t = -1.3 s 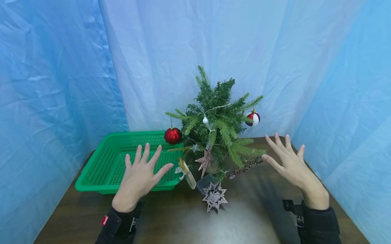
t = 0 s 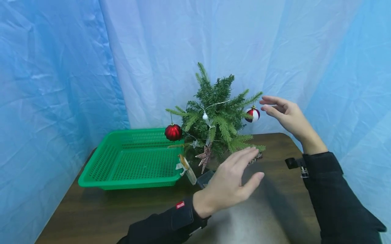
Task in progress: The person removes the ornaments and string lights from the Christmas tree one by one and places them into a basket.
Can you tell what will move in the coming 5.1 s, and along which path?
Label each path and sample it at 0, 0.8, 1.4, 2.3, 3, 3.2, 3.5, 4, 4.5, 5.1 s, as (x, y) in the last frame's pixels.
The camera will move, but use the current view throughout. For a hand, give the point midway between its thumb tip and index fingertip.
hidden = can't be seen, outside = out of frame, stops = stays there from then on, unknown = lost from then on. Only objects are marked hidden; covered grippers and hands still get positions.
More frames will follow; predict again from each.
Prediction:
red and white striped ball ornament: (253, 115) (253, 115) (253, 117) (257, 112) (261, 109) (262, 110) (263, 109) (265, 110) (267, 112) (271, 126)
left hand: (257, 161) (249, 123) (251, 116) (255, 113) (258, 109) (259, 109) (261, 108) (262, 108) (263, 111) (269, 126)
right hand: (260, 103) (252, 104) (252, 105) (255, 100) (259, 93) (259, 92) (261, 91) (265, 92) (271, 95) (279, 114)

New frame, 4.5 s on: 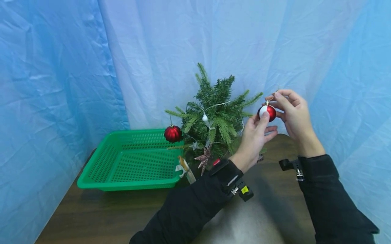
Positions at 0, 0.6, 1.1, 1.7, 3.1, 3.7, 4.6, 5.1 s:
red and white striped ball ornament: (268, 113) (272, 128) (270, 152) (236, 166) (206, 164) (201, 166) (151, 135) (141, 128)
left hand: (264, 112) (270, 128) (268, 151) (235, 165) (200, 166) (200, 167) (151, 135) (142, 127)
right hand: (272, 96) (280, 116) (276, 147) (245, 163) (214, 164) (210, 164) (179, 178) (152, 179)

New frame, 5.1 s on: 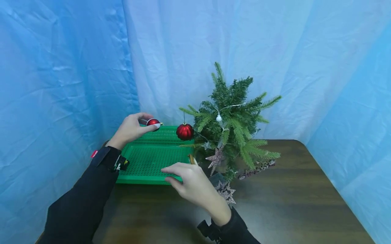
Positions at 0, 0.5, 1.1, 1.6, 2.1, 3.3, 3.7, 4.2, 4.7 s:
red and white striped ball ornament: (153, 124) (139, 136) hidden hidden hidden (136, 146) stops
left hand: (154, 123) (140, 141) (136, 144) (136, 142) (135, 143) (147, 120) (169, 117) (204, 129) (220, 126)
right hand: (161, 176) (169, 178) (173, 176) (173, 176) (173, 176) (179, 175) (219, 161) (229, 173) (223, 169)

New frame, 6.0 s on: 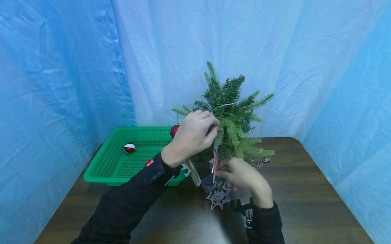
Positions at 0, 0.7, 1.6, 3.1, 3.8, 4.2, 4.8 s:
pink glitter star ornament: (215, 161) (214, 158) (211, 157) (207, 160) (191, 168) (187, 169) (178, 163)
left hand: (216, 126) (217, 124) (218, 130) (188, 135) (178, 160) (176, 163) (167, 155)
right hand: (213, 173) (214, 172) (215, 171) (210, 175) (197, 180) (193, 181) (183, 175)

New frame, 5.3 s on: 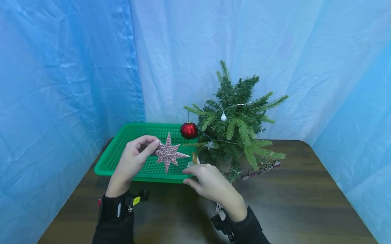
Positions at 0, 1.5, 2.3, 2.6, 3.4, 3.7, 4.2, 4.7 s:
pink glitter star ornament: (167, 153) (156, 147) (156, 153) stops
left hand: (159, 143) (151, 138) (147, 145) (146, 146) (145, 146) (147, 147) (149, 139) (165, 131)

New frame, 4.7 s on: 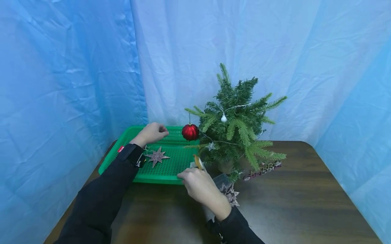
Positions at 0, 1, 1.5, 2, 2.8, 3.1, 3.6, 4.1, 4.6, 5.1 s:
left hand: (167, 133) (179, 109) (188, 110) (190, 113) (192, 116) (191, 117) (189, 116) (188, 112) stops
right hand: (178, 177) (172, 150) (182, 141) (183, 138) (182, 138) (182, 141) (187, 136) stops

